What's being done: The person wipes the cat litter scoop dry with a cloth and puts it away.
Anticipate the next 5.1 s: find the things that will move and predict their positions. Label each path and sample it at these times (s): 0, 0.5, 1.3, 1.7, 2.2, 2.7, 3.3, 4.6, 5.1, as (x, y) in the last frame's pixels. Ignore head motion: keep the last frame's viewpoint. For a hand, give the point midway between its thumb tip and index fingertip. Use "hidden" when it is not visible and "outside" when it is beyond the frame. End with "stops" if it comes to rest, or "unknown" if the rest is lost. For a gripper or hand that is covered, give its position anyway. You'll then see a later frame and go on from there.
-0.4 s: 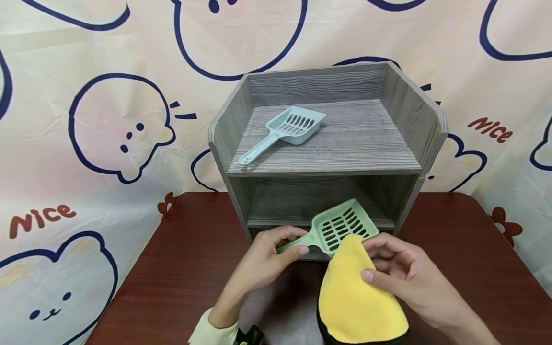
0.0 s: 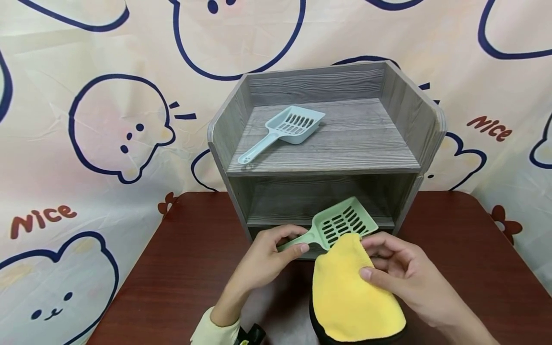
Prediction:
green litter scoop: (333, 229) (320, 228) (331, 224) (323, 226) (318, 228) (327, 227) (322, 227) (318, 224) (324, 186)
yellow cloth with black trim: (354, 292) (371, 282) (353, 290) (364, 282) (366, 277) (353, 283) (358, 282) (394, 286) (391, 292)
left hand: (304, 241) (289, 241) (301, 240) (294, 241) (289, 241) (297, 241) (293, 241) (277, 245) (278, 210)
right hand: (354, 262) (373, 252) (352, 262) (368, 251) (370, 248) (352, 255) (360, 253) (399, 252) (395, 258)

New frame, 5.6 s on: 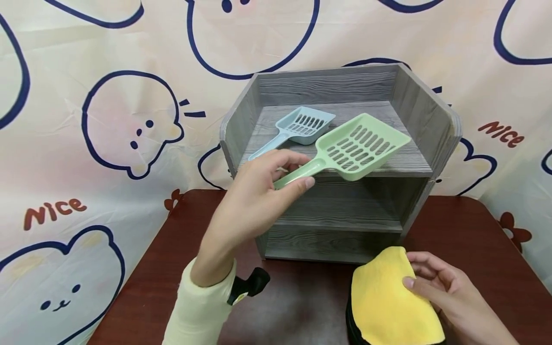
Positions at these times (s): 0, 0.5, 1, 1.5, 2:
green litter scoop: (348, 153) (356, 136) (360, 138) stops
left hand: (308, 174) (325, 154) (334, 146) (327, 149) unknown

